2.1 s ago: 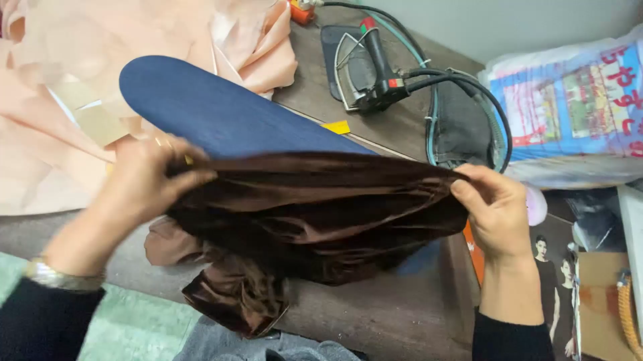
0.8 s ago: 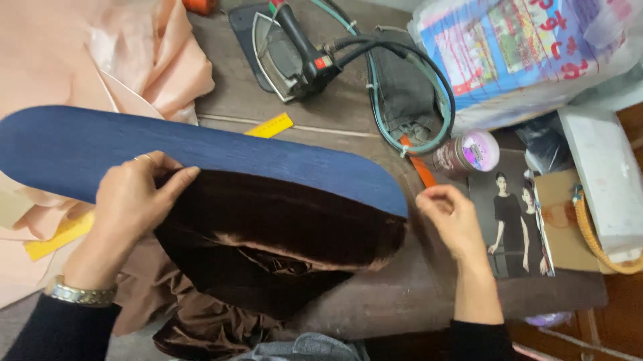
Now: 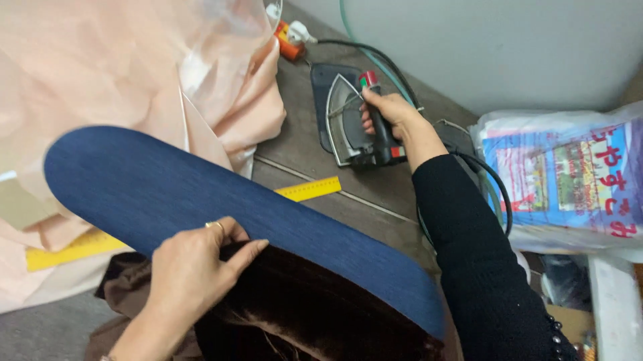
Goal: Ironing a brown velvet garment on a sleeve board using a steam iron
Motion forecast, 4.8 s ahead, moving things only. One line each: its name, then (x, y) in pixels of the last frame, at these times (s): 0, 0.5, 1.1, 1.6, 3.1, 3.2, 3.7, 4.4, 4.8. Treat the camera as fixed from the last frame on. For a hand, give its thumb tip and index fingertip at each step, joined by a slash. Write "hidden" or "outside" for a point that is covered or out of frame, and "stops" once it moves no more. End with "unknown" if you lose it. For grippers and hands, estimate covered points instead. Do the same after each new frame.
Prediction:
brown velvet garment: (291, 316) (282, 344) (280, 347) (273, 350) outside outside (237, 359) outside outside
steam iron: (364, 122) (480, 232) outside outside (383, 349) (392, 360) outside outside (395, 347)
left hand: (265, 245)/(239, 247) (267, 241)/(233, 241) (267, 249)/(231, 240) (264, 250)/(233, 245) (242, 252)/(239, 254) (239, 253)/(239, 252) (231, 245)/(233, 246) (220, 250)/(226, 253) (216, 253)/(224, 254)
right hand: (360, 90)/(361, 109) (539, 169)/(501, 211) outside outside (376, 332)/(413, 347) (385, 337)/(421, 360) (381, 350)/outside (399, 338)/outside (406, 320)/(439, 354)

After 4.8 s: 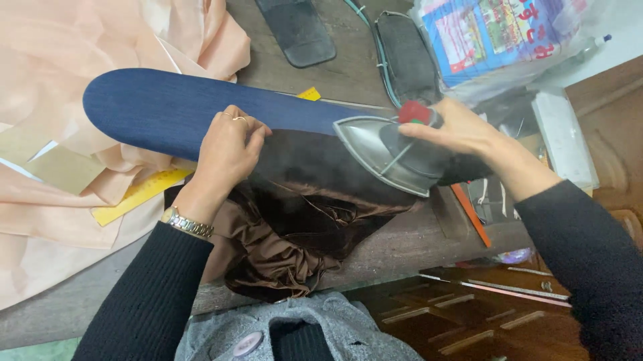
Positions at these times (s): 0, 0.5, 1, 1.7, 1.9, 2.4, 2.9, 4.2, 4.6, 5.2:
brown velvet garment: (306, 206) (317, 204) (314, 206) (314, 206) (309, 206) (312, 205) (315, 202) (337, 186) (337, 204) (357, 213)
steam iron: (404, 152) (477, 174) (430, 162) (444, 166) (422, 159) (419, 156) (442, 111) (323, 36) stops
left hand: (259, 130)/(263, 133) (261, 129)/(272, 132) (264, 129)/(267, 134) (263, 131)/(267, 136) (263, 131)/(268, 135) (264, 129)/(267, 134) (264, 128)/(269, 134) (262, 157)/(250, 156) (287, 215)/(270, 215) (263, 231)/(260, 221)
right hand: (406, 128)/(433, 143) (485, 148)/(511, 161) (440, 141)/(466, 150) (454, 148)/(473, 152) (432, 145)/(449, 148) (423, 133)/(443, 143) (435, 76)/(457, 95) (412, 110)/(406, 111) (368, 150)/(367, 138) (425, 138)/(428, 137)

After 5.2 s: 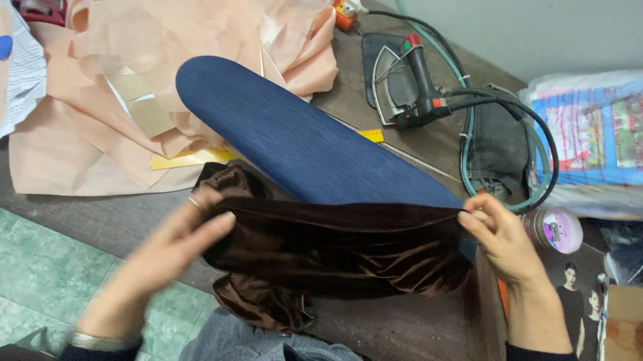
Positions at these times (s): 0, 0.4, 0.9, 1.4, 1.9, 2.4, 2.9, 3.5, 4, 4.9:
brown velvet garment: (327, 251) (340, 270) (359, 256) (338, 284) (355, 236) (350, 225) (345, 172) (337, 195) (330, 222) (316, 212)
steam iron: (407, 85) (407, 85) (407, 85) (407, 85) (407, 85) (407, 85) (407, 87) (463, 101) (507, 266) (470, 244)
left hand: (229, 220)/(235, 212) (268, 243)/(284, 247) (223, 175)/(189, 159) (242, 270)/(234, 265) (315, 155)/(306, 152) (320, 147)/(311, 138) (326, 154)/(306, 141) (335, 142)/(308, 134) (296, 148)/(302, 128) (301, 148)/(283, 143)
right hand: (459, 216)/(464, 217) (506, 248)/(508, 247) (524, 269)/(527, 268) (485, 299)/(486, 300) (479, 258)/(482, 259) (505, 208)/(502, 204) (405, 54)/(422, 67) (472, 46)/(472, 75) (517, 241)/(522, 257) (463, 224)/(478, 239)

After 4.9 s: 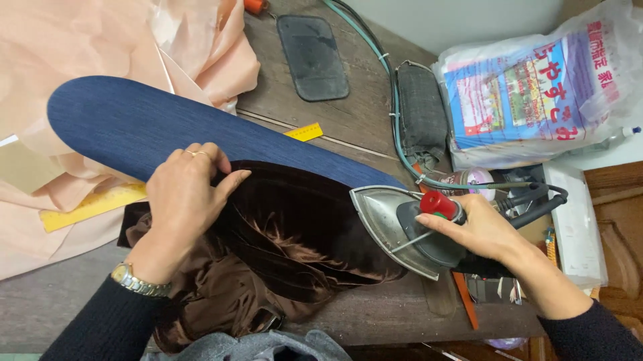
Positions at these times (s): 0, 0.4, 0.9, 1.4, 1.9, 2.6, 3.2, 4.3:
brown velvet garment: (281, 251) (271, 255) (263, 257) (279, 256) (281, 254) (289, 255) (283, 263) (272, 256)
steam iron: (424, 231) (390, 214) (363, 205) (328, 186) (409, 226) (378, 208) (321, 191) (340, 201)
left hand: (243, 177)/(221, 175) (222, 185)/(220, 178) (211, 180)/(209, 172) (211, 179)/(209, 174) (243, 167)/(241, 167) (244, 165)/(250, 155) (196, 142)/(196, 149) (208, 190)/(165, 118)
right hand: (420, 221)/(434, 231) (386, 204)/(403, 215) (354, 193)/(374, 202) (316, 179)/(340, 187) (402, 200)/(427, 220) (369, 187)/(390, 208) (308, 184)/(339, 194) (326, 178)/(364, 195)

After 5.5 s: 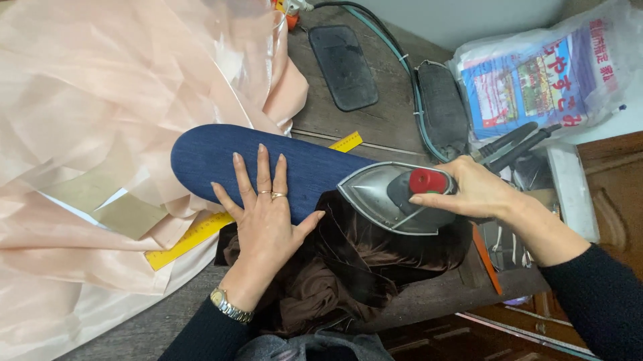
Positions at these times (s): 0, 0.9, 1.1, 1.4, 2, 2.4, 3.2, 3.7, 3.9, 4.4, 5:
brown velvet garment: (357, 261) (357, 261) (357, 261) (357, 261) (357, 261) (357, 261) (357, 261) (373, 264) (397, 234) stops
steam iron: (407, 198) (433, 210) (434, 212) (486, 240) (466, 221) (442, 213) (499, 246) (495, 246) (484, 234) (463, 135) (368, 76)
left hand: (319, 217)/(281, 157) (321, 221)/(287, 152) (322, 222)/(289, 153) (329, 218)/(291, 149) (328, 219)/(294, 152) (331, 220)/(296, 151) (324, 224)/(323, 162) (388, 225)/(389, 192) (376, 208)/(373, 178) (377, 197)/(370, 168) (375, 193)/(367, 163)
right hand: (416, 201)/(431, 200) (437, 203)/(455, 209) (440, 204)/(459, 211) (486, 220)/(517, 236) (478, 210)/(501, 223) (452, 204)/(473, 210) (514, 231)/(529, 249) (515, 231)/(532, 248) (500, 222)/(517, 235) (462, 94)/(491, 121) (361, 44)/(376, 61)

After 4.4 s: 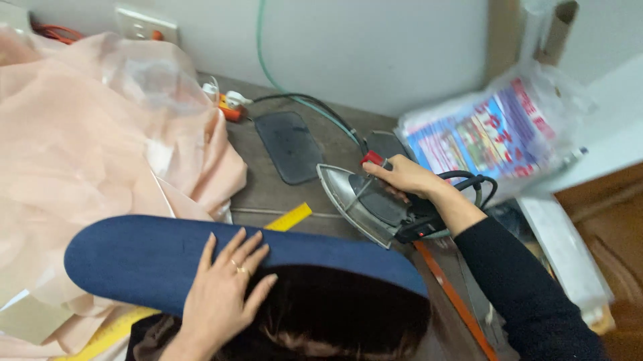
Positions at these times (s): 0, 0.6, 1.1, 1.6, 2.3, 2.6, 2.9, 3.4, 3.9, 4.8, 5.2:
brown velvet garment: (327, 321) (327, 321) (327, 321) (329, 355) outside outside outside outside stops
steam iron: (377, 203) (302, 154) (314, 167) stops
left hand: (274, 279)/(268, 248) (274, 275)/(264, 242) (287, 278)/(280, 247) (326, 291)/(324, 281) (333, 338)/(329, 325) (327, 315)/(322, 327) (332, 323)/(331, 320) (347, 320)/(351, 332) (342, 322)/(346, 331) (346, 322)/(348, 331) (339, 320)/(345, 331)
right hand: (361, 165)/(393, 187) (287, 128)/(305, 141) (432, 243)/(423, 244) (417, 309)/(418, 305) (391, 335)/(393, 331) (387, 326)/(388, 333) (382, 324)/(380, 324) (350, 332)/(347, 323) (359, 335)/(360, 334) (364, 322)/(358, 326) (366, 318)/(358, 322)

